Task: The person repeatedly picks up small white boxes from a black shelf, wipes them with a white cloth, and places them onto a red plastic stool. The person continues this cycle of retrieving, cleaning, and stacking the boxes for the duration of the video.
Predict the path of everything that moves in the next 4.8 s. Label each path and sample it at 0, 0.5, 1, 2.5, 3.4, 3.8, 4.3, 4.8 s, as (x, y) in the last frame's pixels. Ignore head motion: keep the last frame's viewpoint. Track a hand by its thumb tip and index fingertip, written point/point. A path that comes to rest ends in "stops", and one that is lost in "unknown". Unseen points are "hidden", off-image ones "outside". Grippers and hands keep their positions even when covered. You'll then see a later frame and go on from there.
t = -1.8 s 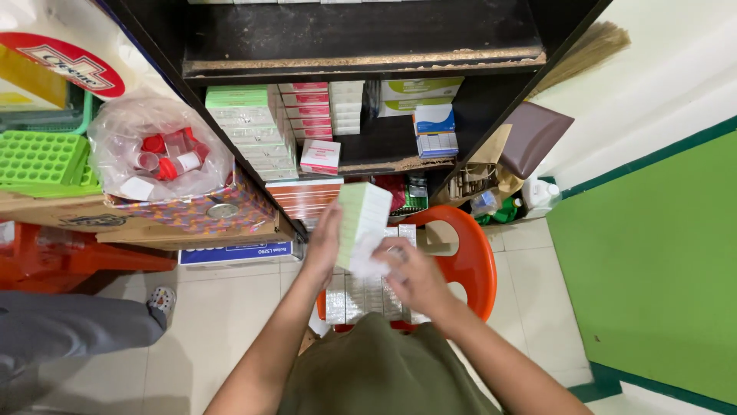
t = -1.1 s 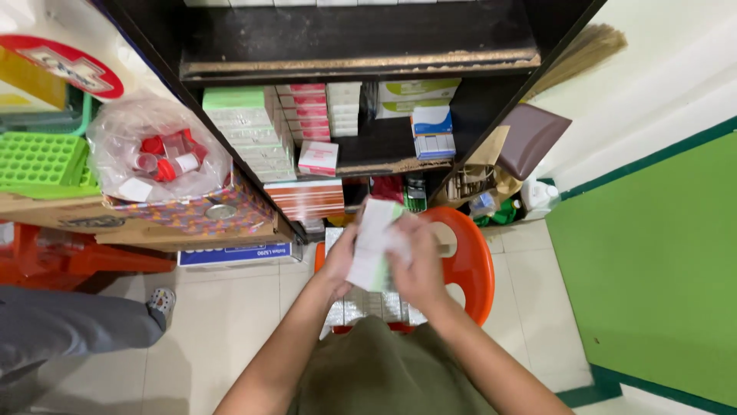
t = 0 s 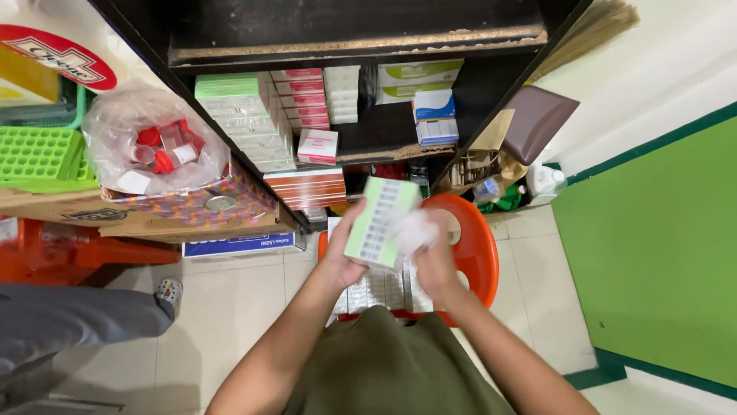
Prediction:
white cloth: (415, 231) (415, 209) (382, 234) (360, 275) hidden hidden (364, 262) (364, 262)
green and white box pack: (382, 222) (369, 199) (373, 202) (296, 205) outside outside outside hidden
left hand: (358, 203)/(381, 210) (342, 183)/(370, 191) (344, 189)/(375, 197) (262, 200)/(282, 175) outside outside outside (322, 154)/(323, 130)
right hand: (434, 222)/(422, 210) (412, 226)/(425, 204) (393, 246)/(382, 223) (372, 279)/(376, 254) outside outside outside (409, 272)/(411, 256)

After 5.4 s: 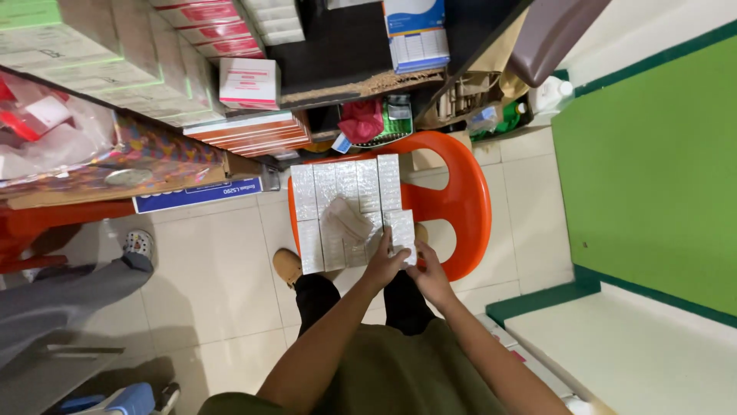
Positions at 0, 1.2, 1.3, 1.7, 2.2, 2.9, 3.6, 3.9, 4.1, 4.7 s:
white cloth: (347, 219) (350, 224) (351, 230) (343, 244) (413, 203) (383, 219) (401, 237) (422, 211) (345, 290) (370, 241)
green and white box pack: (401, 236) (289, 257) (306, 250) (348, 192) (369, 214) (370, 162) (352, 207) (364, 220) (342, 196) (361, 229)
left hand: (412, 247)/(387, 227) (266, 252)/(278, 242) (280, 247)/(294, 238) (317, 181)/(332, 167) (342, 189)/(352, 167) (297, 180)/(341, 155) (322, 194)/(340, 172) (348, 181)/(347, 170) (301, 156)/(339, 153) (330, 190)/(344, 176)
right hand: (407, 268)/(416, 242) (358, 228)/(361, 216) (361, 228)/(364, 211) (368, 227)/(357, 206) (404, 204)/(422, 172) (369, 220)/(396, 179) (400, 236)/(416, 208) (401, 204)/(420, 184) (376, 279)/(354, 253) (395, 235)/(383, 209)

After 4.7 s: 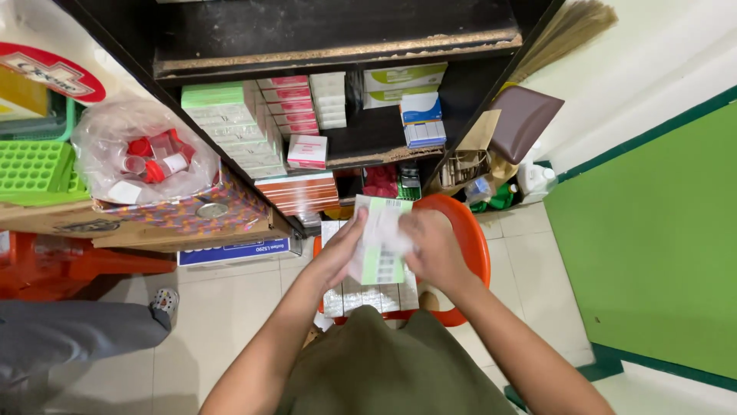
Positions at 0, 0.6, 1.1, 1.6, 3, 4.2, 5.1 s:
white cloth: (389, 233) (362, 235) (357, 276) (371, 248) (359, 240) (369, 268) (369, 268)
green and white box pack: (381, 240) (366, 229) (368, 222) (367, 207) (332, 218) outside outside
left hand: (362, 209)/(368, 211) (345, 203)/(364, 208) (339, 197)/(362, 209) (337, 197)/(372, 212) (336, 237)/(320, 198) outside (273, 25)/outside
right hand: (405, 245)/(397, 224) (379, 252)/(370, 229) (381, 281)/(360, 263) (381, 255)/(371, 235) (353, 257)/(362, 244) outside (377, 55)/(392, 10)

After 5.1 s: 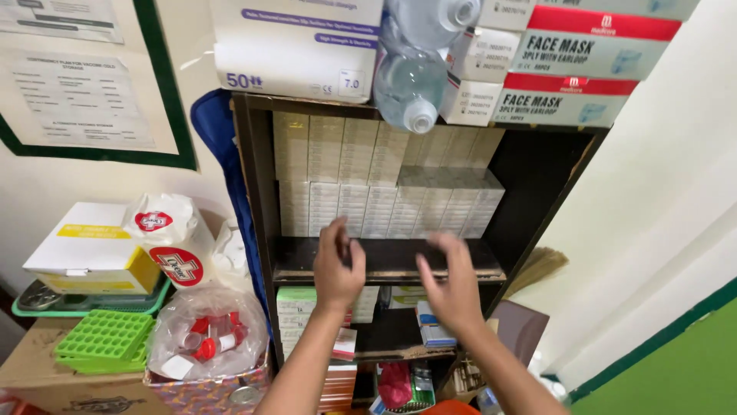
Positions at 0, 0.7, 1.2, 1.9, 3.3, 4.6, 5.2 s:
white cloth: outside outside outside outside (439, 381) outside (443, 381)
green and white box pack: hidden outside outside outside outside (415, 402) outside
left hand: (357, 242)/(348, 217) outside outside outside outside/(404, 399) (390, 380)/(392, 381) (408, 407)/(413, 402)
right hand: (418, 258)/(427, 236) outside outside (432, 410)/(430, 408) (434, 394)/(441, 373) outside (442, 396)/(446, 388)

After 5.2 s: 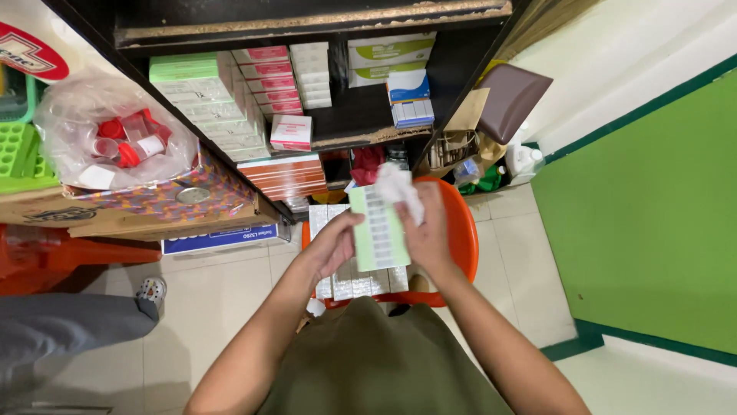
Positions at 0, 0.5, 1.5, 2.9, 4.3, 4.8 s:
white cloth: (398, 189) (365, 214) (415, 210) (367, 264) stops
green and white box pack: (378, 227) (362, 217) (344, 202) (322, 216) outside outside
left hand: (360, 213)/(370, 208) (341, 203)/(363, 210) (337, 190)/(300, 186) (290, 198)/(316, 194) outside (301, 5)/outside
right hand: (399, 203)/(406, 195) (375, 234)/(369, 213) (411, 221)/(416, 207) (373, 277)/(379, 251) outside (399, 203)/(391, 185)

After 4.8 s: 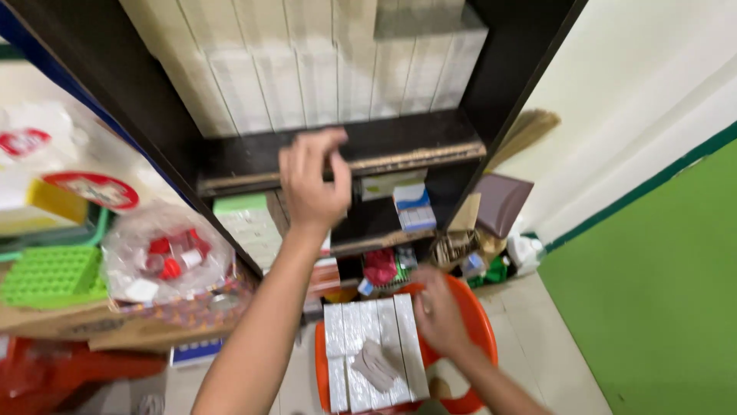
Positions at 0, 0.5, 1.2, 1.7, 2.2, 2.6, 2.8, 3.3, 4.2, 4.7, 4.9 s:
white cloth: (375, 364) (375, 364) (397, 370) (428, 340) (400, 324) (402, 306) (388, 310) (379, 338) (398, 316) (411, 291) (371, 364)
green and white box pack: (334, 330) (334, 330) (337, 325) (361, 348) (397, 321) (393, 324) (389, 307) (379, 299) (385, 315) (400, 329) (385, 302)
left hand: (339, 154)/(350, 135) (337, 379)/(338, 367) (340, 332)/(332, 329) (348, 361)/(340, 352) (378, 309)/(396, 309) (370, 299)/(393, 310) (366, 287)/(389, 293) (362, 284)/(368, 300) (372, 299)/(370, 294) (383, 300)/(394, 298) (362, 285)/(374, 292)
right hand: (416, 296)/(408, 280) (403, 381)/(399, 366) (404, 349)/(403, 343) (439, 309)/(438, 316) (415, 334)/(413, 312) (414, 327)/(412, 307) (397, 328)/(393, 312) (392, 353)/(389, 339) (402, 329)/(403, 307) (421, 306)/(418, 291) (397, 370)/(381, 354)

